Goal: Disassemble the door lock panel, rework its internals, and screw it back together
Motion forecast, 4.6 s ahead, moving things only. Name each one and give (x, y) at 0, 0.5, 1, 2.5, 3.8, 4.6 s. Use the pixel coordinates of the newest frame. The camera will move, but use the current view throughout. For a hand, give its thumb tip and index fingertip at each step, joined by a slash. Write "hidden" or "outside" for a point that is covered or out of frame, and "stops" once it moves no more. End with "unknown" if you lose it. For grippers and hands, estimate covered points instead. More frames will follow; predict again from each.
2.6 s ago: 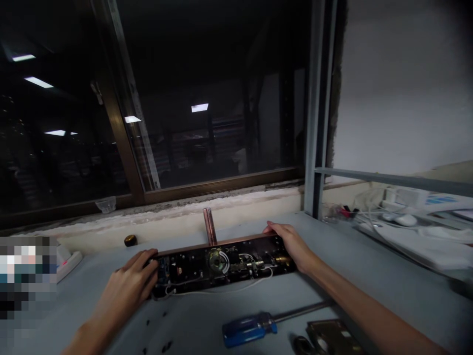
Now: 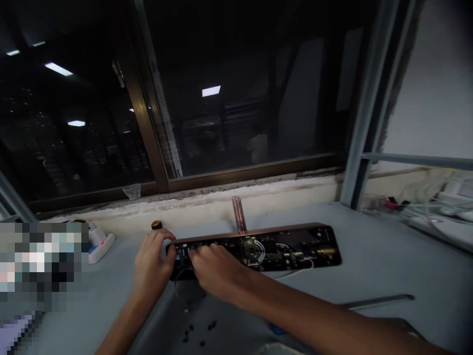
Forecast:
left hand: (171, 244)/(174, 241) (174, 246)/(177, 243) (190, 255)/(189, 254) (170, 245)/(172, 239) (183, 257)/(177, 248) (183, 259)/(179, 245)
right hand: (199, 269)/(196, 270) (189, 265)/(183, 266) (200, 262)/(190, 265) (200, 255)/(195, 259) (200, 265)/(196, 261) (199, 261)/(194, 261)

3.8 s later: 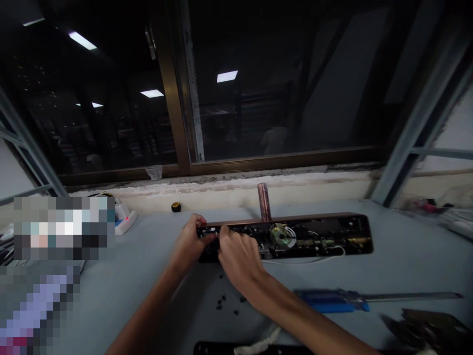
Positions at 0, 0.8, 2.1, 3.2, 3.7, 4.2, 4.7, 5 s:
left hand: (211, 235)/(205, 226) (210, 236)/(206, 223) (217, 239)/(224, 242) (252, 268)/(255, 276) (242, 244)/(239, 244) (245, 242)/(244, 252) (239, 239)/(239, 248) (239, 237)/(240, 250)
right hand: (229, 243)/(222, 240) (227, 239)/(221, 240) (300, 197)/(290, 200) (354, 196)/(341, 198) (359, 196)/(348, 195) unknown

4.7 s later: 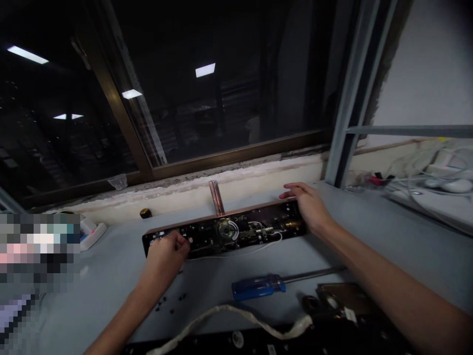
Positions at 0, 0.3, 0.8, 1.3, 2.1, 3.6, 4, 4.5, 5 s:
door lock panel with copper handle: (228, 232) (227, 231) (228, 230) (227, 229) (227, 228) (239, 232) (240, 232) (240, 231) (231, 235)
white sleeved cable: (238, 311) (238, 311) (238, 311) (238, 311) (238, 311) (238, 311) (238, 311) (234, 312) (244, 242)
left hand: (186, 241)/(186, 251) (186, 240)/(186, 252) (184, 238)/(185, 244) (184, 236)/(182, 240) (185, 233)/(182, 238) (158, 270)/(172, 264) (155, 332)/(159, 334) outside (165, 279)/(156, 283)
right hand: (290, 189)/(284, 187) (287, 184)/(278, 190) (275, 188)/(275, 204) (276, 190)/(276, 204) (275, 191)/(275, 204) (278, 195)/(281, 203) (278, 195)/(281, 203) (278, 191)/(279, 202) (289, 232)/(248, 247)

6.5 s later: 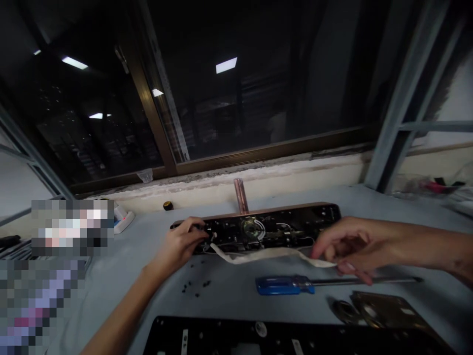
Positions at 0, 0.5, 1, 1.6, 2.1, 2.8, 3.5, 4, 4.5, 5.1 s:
white sleeved cable: (277, 252) (275, 246) (276, 245) (274, 241) (275, 242) (276, 249) (266, 261) (267, 257) (261, 255) hidden
left hand: (198, 235)/(208, 237) (196, 231)/(206, 228) (198, 227)/(201, 224) (199, 227)/(200, 224) (199, 227)/(201, 224) (199, 226)/(200, 220) (201, 225)/(201, 220) (200, 226)/(201, 220) stops
right hand: (341, 271)/(312, 260) (329, 265)/(303, 254) (323, 258)/(302, 248) (323, 256)/(301, 247) (323, 257)/(301, 248) (320, 258)/(297, 249) (213, 218)/(212, 221) (204, 220)/(206, 219) (204, 225)/(202, 232) (203, 225)/(202, 229)

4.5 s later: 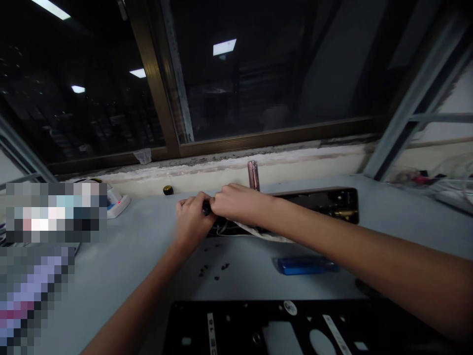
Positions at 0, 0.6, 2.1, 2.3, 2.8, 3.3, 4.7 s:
white sleeved cable: (275, 238) hidden (317, 238) (306, 239) (315, 254) (325, 247) (302, 209)
left hand: (211, 209)/(212, 204) (208, 209)/(212, 204) (204, 211)/(209, 203) (205, 208)/(210, 202) (204, 209)/(211, 203) (206, 208)/(212, 201) (187, 197)/(194, 200)
right hand: (219, 207)/(216, 215) (218, 207)/(216, 211) (220, 209)/(218, 204) (231, 217)/(228, 219) (217, 214)/(214, 214) (220, 208)/(226, 215) (330, 176)/(326, 195)

